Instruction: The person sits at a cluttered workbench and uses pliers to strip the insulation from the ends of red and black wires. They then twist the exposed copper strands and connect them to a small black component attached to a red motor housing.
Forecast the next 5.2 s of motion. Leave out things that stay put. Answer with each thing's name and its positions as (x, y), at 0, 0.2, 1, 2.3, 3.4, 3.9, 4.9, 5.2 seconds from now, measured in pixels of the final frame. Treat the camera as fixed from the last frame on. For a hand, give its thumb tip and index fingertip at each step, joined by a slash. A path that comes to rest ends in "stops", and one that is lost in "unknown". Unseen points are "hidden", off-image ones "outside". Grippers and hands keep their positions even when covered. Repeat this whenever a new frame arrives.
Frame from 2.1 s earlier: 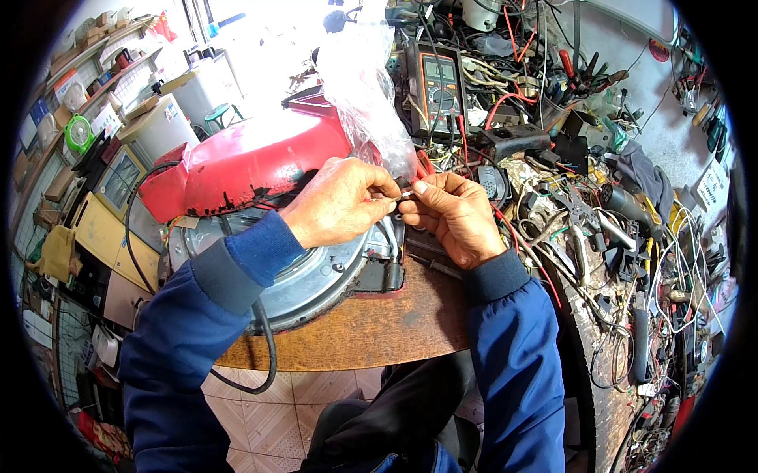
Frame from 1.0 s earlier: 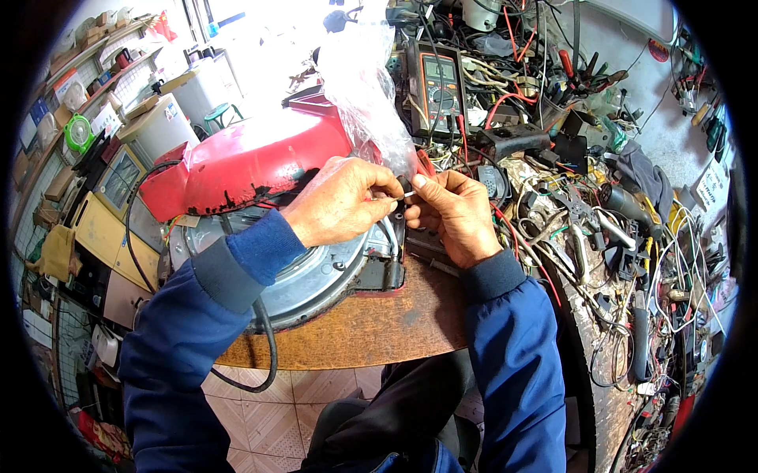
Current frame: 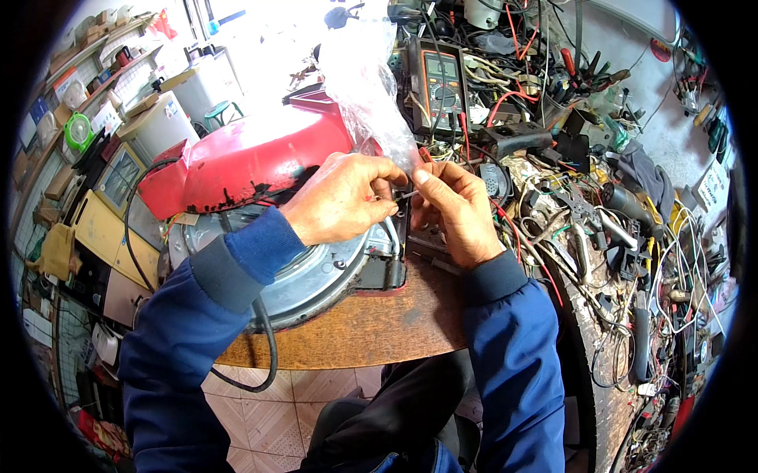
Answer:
thin pale yellow wire: (404, 196) (403, 194) (402, 199) (396, 204) (390, 203) (391, 202) (389, 198) (396, 202)
left hand: (389, 206)/(398, 187) (390, 206)/(398, 181) (393, 205)/(403, 179) (387, 211)/(398, 186) (378, 209)/(375, 200) stops
right hand: (415, 177)/(415, 188) (417, 185)/(412, 186) (408, 184)/(418, 210) (404, 190)/(409, 210) (396, 203)/(399, 210) (400, 197)/(398, 205) (386, 199)/(399, 212) (400, 188)/(398, 190)

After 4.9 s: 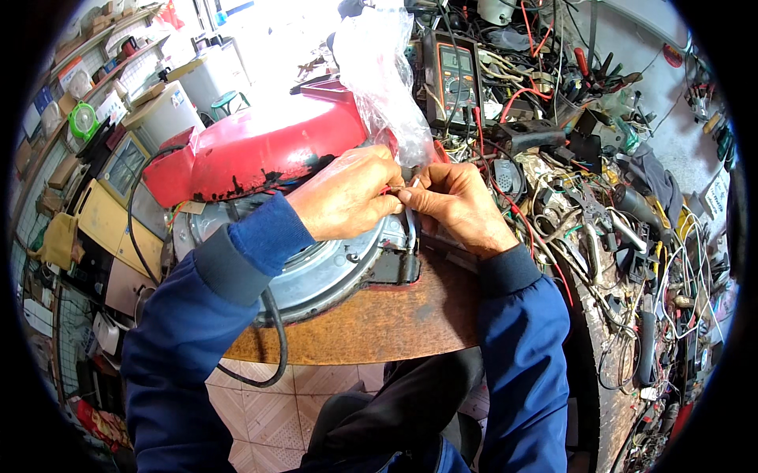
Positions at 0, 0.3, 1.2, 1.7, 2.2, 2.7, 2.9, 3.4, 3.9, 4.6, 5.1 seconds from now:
left hand: (394, 204)/(391, 189) (395, 206)/(391, 192) (399, 208)/(394, 198) (405, 182)/(396, 183) (398, 188)/(389, 184) (403, 185)/(397, 186) (394, 190)/(388, 190) (402, 190)/(392, 191) (385, 204)/(389, 184) (382, 191)/(382, 185) (387, 194)/(384, 186)
right hand: (400, 191)/(413, 205) (415, 180)/(413, 182) (428, 188)/(417, 179) (423, 179)/(416, 170) (417, 182)/(412, 176) (418, 180)/(412, 170) (418, 180)/(412, 173) (417, 180)/(412, 174) (420, 179)/(411, 187) (402, 192)/(400, 178) (408, 187)/(406, 184)

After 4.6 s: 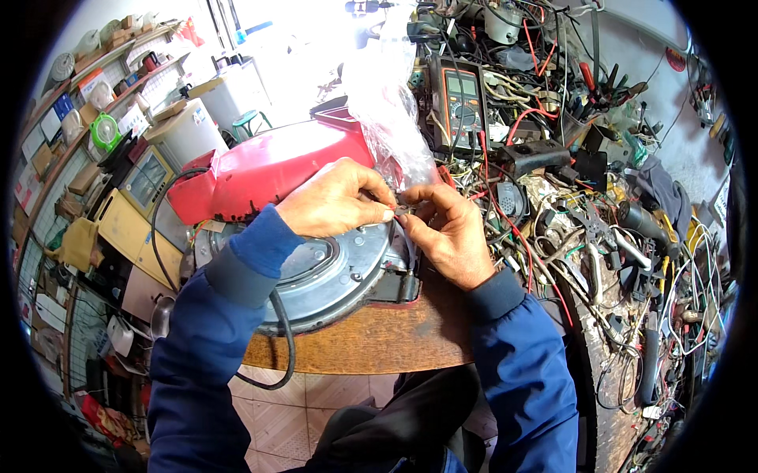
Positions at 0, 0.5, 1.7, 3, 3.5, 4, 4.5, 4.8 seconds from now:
left hand: (387, 216)/(389, 210) (392, 219)/(389, 212) (385, 217)/(391, 210) (388, 213)/(392, 207) (385, 205)/(391, 197) (399, 214)/(394, 208) (398, 201)/(374, 213) (395, 196)/(381, 207)
right hand: (407, 217)/(405, 204) (412, 212)/(410, 210) (404, 214)/(403, 204) (432, 202)/(436, 197) (405, 218)/(410, 191) (406, 219)/(412, 185) (403, 220)/(398, 214) (409, 220)/(406, 216)

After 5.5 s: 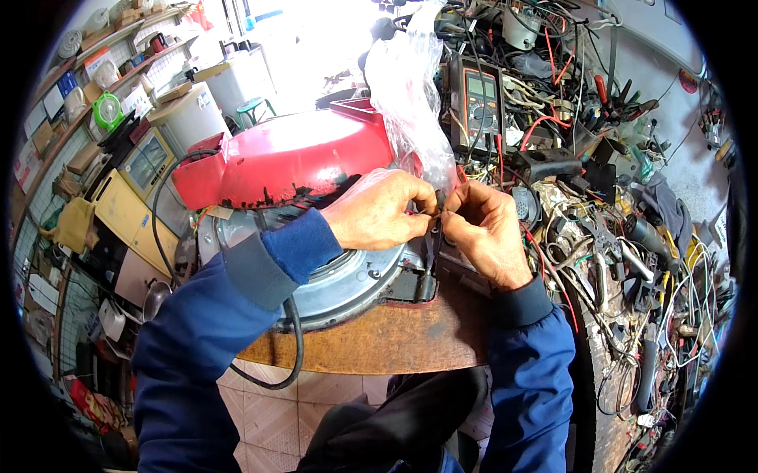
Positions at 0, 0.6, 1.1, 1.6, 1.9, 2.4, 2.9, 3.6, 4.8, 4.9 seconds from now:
right hand: (446, 219)/(447, 220) (454, 219)/(452, 208) (454, 222)/(452, 214) (451, 223)/(450, 217) (452, 219)/(453, 214) (449, 216)/(447, 210) (471, 197)/(467, 189) (448, 218)/(436, 220) stops

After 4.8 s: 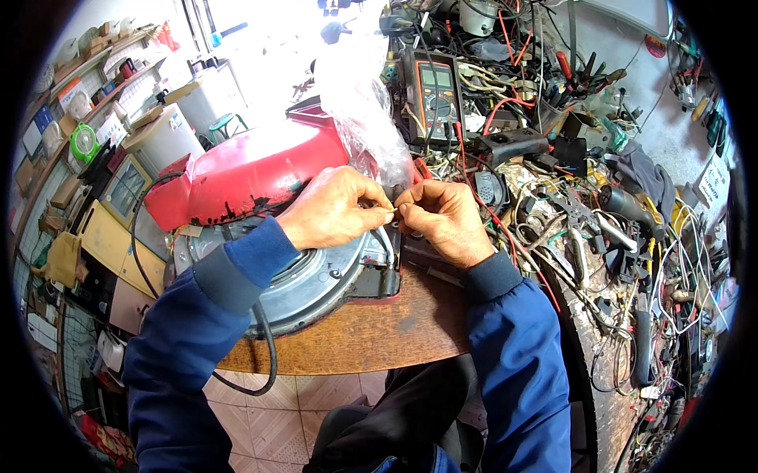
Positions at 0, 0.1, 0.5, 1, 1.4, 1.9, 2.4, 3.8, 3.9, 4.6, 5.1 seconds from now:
metal wire-stripping pliers: (585, 225) (585, 225) (585, 225) (585, 225) (585, 225) (590, 234) (554, 210) (428, 243) (428, 243) (432, 235) (507, 199)
left hand: (385, 216)/(383, 213) (385, 217)/(383, 214) (385, 215)/(383, 213) (382, 215)/(381, 213) (386, 213)/(390, 206) stops
right hand: (402, 211)/(395, 209) (403, 210)/(396, 211) (444, 167)/(432, 168) (527, 191)/(525, 188) (629, 236)/(639, 240) (575, 252)/(605, 215) (572, 230)/(550, 226) (439, 269)/(440, 272) (437, 269)/(439, 271) (446, 257)/(448, 261) (432, 207)/(426, 188)

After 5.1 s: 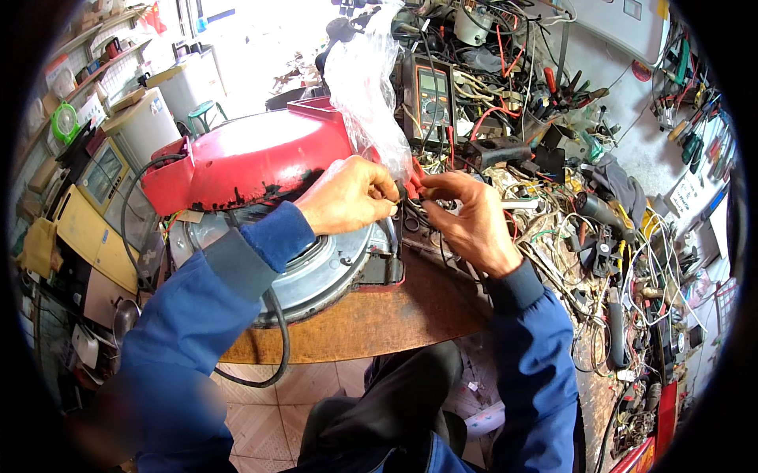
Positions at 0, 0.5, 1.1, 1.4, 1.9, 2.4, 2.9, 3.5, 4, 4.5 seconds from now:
left hand: (389, 209)/(389, 200) (387, 211)/(386, 206) (388, 208)/(390, 207) (389, 208)/(389, 208) (387, 207)/(388, 207) (391, 206)/(387, 210) (375, 211)/(372, 207) (378, 205)/(375, 209) (371, 213)/(366, 214) (370, 201)/(368, 204)
right hand: (431, 204)/(426, 186) (408, 214)/(404, 207) (405, 211)/(399, 211) (411, 206)/(409, 211) (403, 210)/(400, 212) (403, 215)/(398, 207) (399, 212)/(396, 212) (388, 214)/(388, 193) (403, 199)/(407, 194) (386, 213)/(385, 208)

